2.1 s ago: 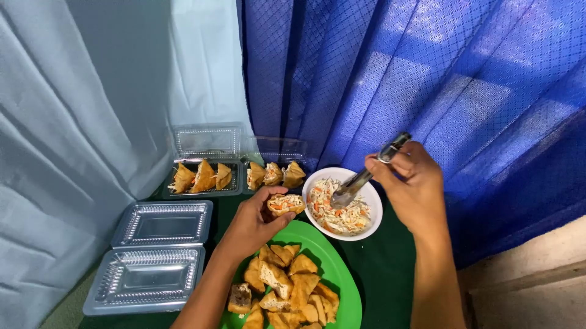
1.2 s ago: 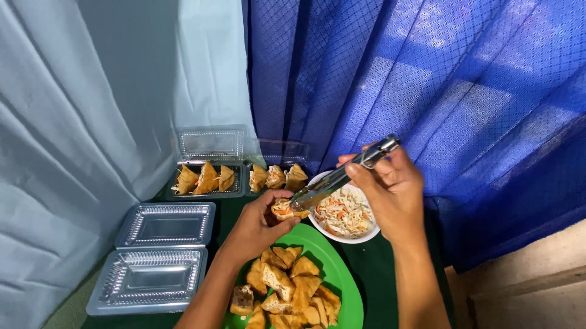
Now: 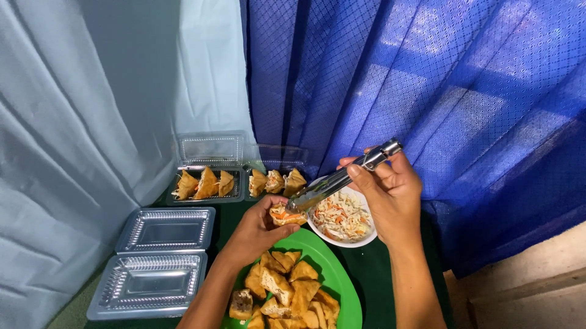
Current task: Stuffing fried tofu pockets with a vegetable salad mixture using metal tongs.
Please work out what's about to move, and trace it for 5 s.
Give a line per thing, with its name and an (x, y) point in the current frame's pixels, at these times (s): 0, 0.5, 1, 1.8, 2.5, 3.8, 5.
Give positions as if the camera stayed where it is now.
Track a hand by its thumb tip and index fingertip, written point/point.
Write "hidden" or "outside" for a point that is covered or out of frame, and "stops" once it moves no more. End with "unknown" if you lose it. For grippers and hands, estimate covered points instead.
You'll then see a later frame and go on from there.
metal tongs: (343, 177) (341, 181) (330, 182) (335, 176) (352, 170) (360, 175) (363, 174)
right hand: (352, 168)/(366, 152) (349, 172)/(361, 153) (331, 177)/(345, 157) (343, 169)/(357, 152) (361, 161)/(378, 147) (360, 165)/(375, 162) (362, 163)/(384, 158)

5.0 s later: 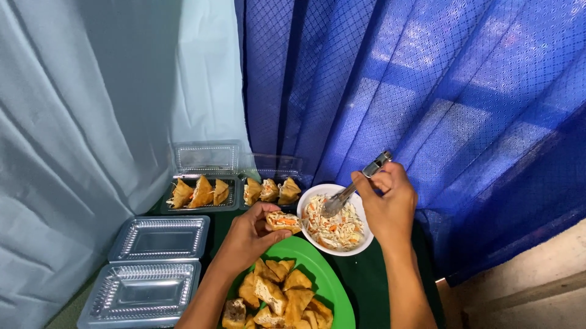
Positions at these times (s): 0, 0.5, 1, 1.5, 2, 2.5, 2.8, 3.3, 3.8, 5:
metal tongs: (356, 185) (358, 185) (356, 185) (364, 181) (361, 180) (353, 181) (342, 184) (329, 189) (330, 187) (320, 188)
left hand: (288, 234)/(281, 213) (288, 235)/(281, 214) (288, 234)/(281, 214) (288, 236)/(281, 215) (287, 235)/(280, 214) (289, 235)/(281, 215) (288, 235)/(281, 213) (288, 237)/(279, 216) (287, 232)/(284, 210) (288, 236)/(280, 198)
right hand: (355, 174)/(376, 169) (357, 175)/(377, 169) (355, 175)/(375, 169) (363, 172)/(381, 171) (362, 171)/(378, 170) (364, 168)/(378, 169) (352, 172)/(366, 171) (332, 178)/(348, 167) (336, 178)/(351, 165) (322, 181)/(337, 178)

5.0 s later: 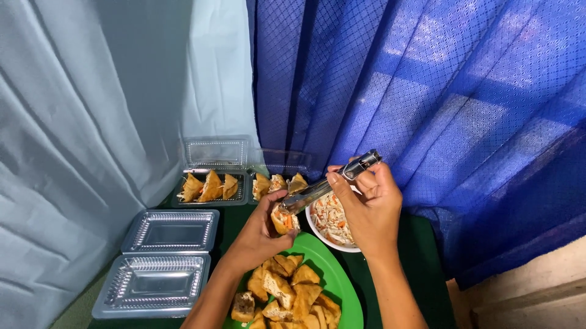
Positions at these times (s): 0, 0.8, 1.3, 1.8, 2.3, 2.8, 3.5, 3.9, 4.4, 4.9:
metal tongs: (331, 183) (343, 179) (337, 184) (349, 180) (337, 184) (342, 183) (335, 185) (337, 184) (348, 181) (341, 181)
left hand: (297, 231)/(289, 193) (294, 229)/(290, 192) (295, 229)/(291, 193) (293, 228)/(291, 193) (285, 222)/(292, 204) (280, 218)/(284, 209) (284, 218)/(288, 204) (296, 233)/(290, 199) stops
right hand: (332, 176)/(348, 173) (346, 175)/(359, 167) (344, 175)/(360, 175) (356, 171)/(371, 171) (343, 175)/(357, 175) (350, 174)/(367, 174) (341, 177)/(355, 171) (346, 174)/(362, 173) (355, 171)/(374, 177) (347, 175)/(361, 169)

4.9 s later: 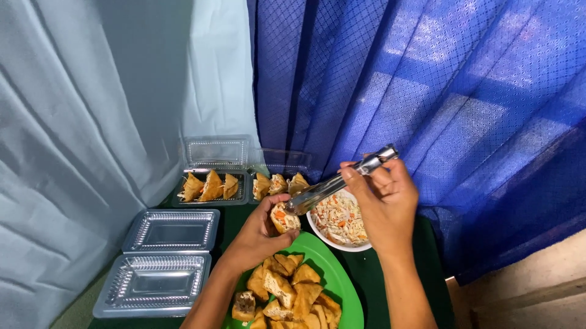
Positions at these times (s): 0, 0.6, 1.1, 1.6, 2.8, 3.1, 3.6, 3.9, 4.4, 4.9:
metal tongs: (342, 180) (333, 182) (345, 185) (335, 183) (355, 176) (340, 181) (352, 178) (372, 179) (373, 180) (352, 179)
right hand: (348, 173)/(361, 168) (339, 174)/(354, 173) (350, 173)/(366, 175) (339, 175)/(357, 174) (360, 167)/(376, 165) (347, 171)/(364, 173) (362, 167)/(376, 164) (377, 166)/(390, 178) (377, 165)/(395, 177) (358, 169)/(373, 165)

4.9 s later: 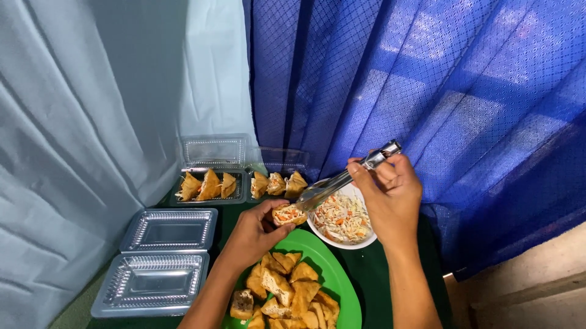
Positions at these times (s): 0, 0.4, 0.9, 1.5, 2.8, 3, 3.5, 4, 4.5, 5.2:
metal tongs: (348, 177) (350, 184) (353, 174) (356, 173) (355, 175) (344, 177) (343, 176) (336, 177) (348, 178) (337, 185)
right hand: (354, 167)/(369, 163) (350, 172)/(366, 164) (362, 162)/(379, 167) (367, 160)/(383, 164) (367, 160)/(384, 168) (356, 164)/(370, 165) (352, 165)/(369, 173) (346, 168)/(360, 163) (360, 166)/(375, 162) (351, 168)/(362, 168)

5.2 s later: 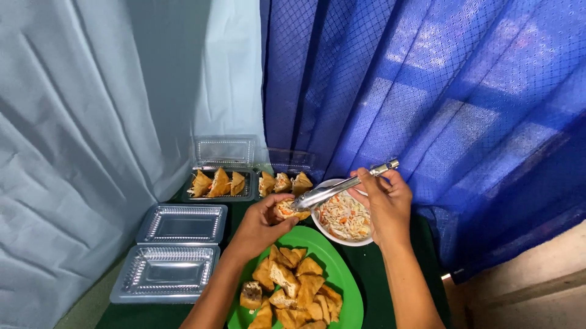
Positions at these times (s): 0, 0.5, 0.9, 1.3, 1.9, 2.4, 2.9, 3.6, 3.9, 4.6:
metal tongs: (344, 186) (340, 186) (337, 183) (353, 179) (339, 184) (333, 185) (357, 181) (372, 209) (371, 224) (371, 229)
right hand: (358, 170)/(368, 170) (347, 177)/(364, 171) (338, 179)/(358, 168) (361, 171)/(379, 161) (340, 178)/(358, 170) (333, 180)/(351, 167) (363, 172)/(379, 164) (378, 214)/(402, 207) (381, 239)/(389, 229) (311, 220)/(306, 207)

